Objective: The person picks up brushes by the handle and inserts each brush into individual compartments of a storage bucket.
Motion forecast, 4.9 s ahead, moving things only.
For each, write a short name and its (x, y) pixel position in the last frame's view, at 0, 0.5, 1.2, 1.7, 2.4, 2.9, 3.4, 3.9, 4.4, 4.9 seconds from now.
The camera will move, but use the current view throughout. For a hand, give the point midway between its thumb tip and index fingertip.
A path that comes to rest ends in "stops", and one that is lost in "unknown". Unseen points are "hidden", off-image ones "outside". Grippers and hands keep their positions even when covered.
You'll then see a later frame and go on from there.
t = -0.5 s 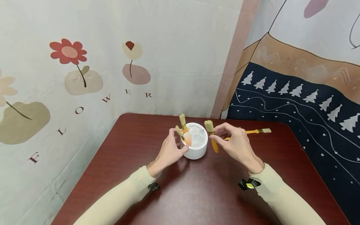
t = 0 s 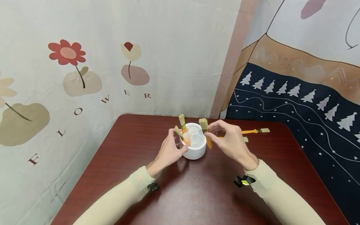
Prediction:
yellow-handled paintbrush: (206, 133) (204, 132) (199, 133) (196, 134) (193, 139) (192, 142) (189, 143) (181, 139) stops
right hand: (202, 134) (200, 133) (196, 133) (194, 136) (192, 141) (191, 145) (191, 147) (197, 145) (205, 143) (215, 140)

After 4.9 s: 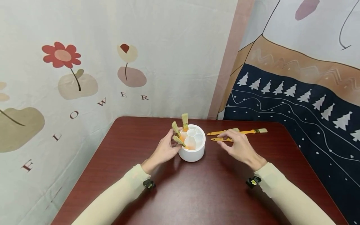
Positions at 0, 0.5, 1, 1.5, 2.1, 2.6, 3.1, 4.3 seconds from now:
left hand: (177, 137) (176, 137) (175, 142) (178, 145) (177, 144) stops
right hand: (213, 141) (220, 138) (223, 138) (225, 139) (226, 140) (228, 140) stops

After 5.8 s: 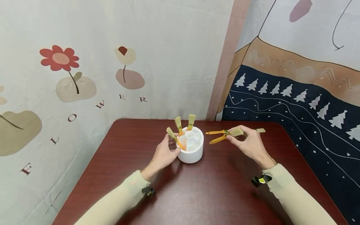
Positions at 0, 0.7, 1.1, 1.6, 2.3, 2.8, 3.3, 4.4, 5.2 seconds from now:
yellow-handled paintbrush: (226, 136) (221, 134) (216, 134) (206, 134) (197, 136) (193, 139) (191, 143) (185, 148) (177, 143)
right hand: (223, 134) (218, 133) (213, 133) (204, 134) (195, 138) (191, 140) (189, 145) (185, 149) (201, 143)

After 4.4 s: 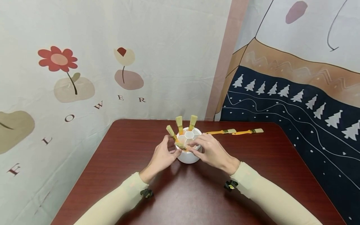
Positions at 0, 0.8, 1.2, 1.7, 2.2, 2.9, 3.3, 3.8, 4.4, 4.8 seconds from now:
yellow-handled paintbrush: (184, 148) (176, 142) stops
right hand: (184, 149) (200, 143) (211, 139) (219, 136) (221, 135) (220, 133) (219, 135) (219, 137) (218, 138) (217, 139)

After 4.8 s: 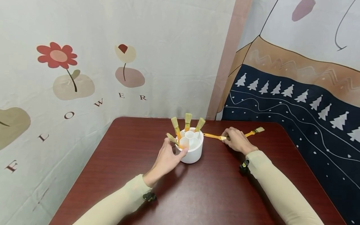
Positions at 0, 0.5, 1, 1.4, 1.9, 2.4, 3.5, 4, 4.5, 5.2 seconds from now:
yellow-handled paintbrush: (219, 137) (219, 137) (221, 134) (222, 133) (221, 131) (220, 131) (210, 134) (201, 137) (196, 143) (191, 146)
right hand: (218, 139) (217, 138) (218, 134) (217, 133) (216, 132) (215, 131) (205, 136) (197, 140) (191, 147) (193, 146)

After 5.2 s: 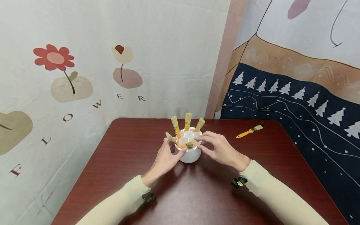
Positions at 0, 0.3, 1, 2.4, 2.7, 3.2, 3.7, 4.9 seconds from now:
yellow-handled paintbrush: (250, 131) (250, 131) (250, 131) (247, 132) (246, 131) (242, 134) (237, 131) (231, 132)
right hand: (192, 145) (199, 141) (222, 133) (242, 131) (239, 133) (237, 133) (231, 132) (224, 130)

